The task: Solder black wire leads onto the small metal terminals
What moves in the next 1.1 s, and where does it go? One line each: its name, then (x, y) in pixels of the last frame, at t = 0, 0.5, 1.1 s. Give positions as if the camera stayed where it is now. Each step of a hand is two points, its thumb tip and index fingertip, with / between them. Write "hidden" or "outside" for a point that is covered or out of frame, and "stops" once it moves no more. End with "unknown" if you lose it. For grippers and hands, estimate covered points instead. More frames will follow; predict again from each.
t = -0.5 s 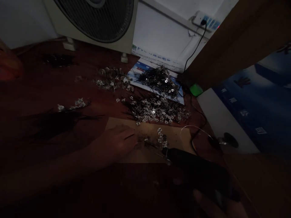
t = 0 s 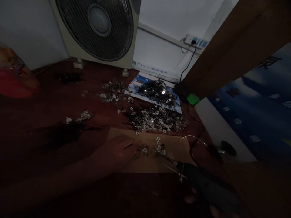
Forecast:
black soldering gun: hidden (211, 182) (219, 188)
black wire lead with metal terminal: (130, 146) (127, 150) (139, 129)
left hand: (136, 149)/(133, 153) (133, 146)/(132, 148) (147, 129)/(146, 127)

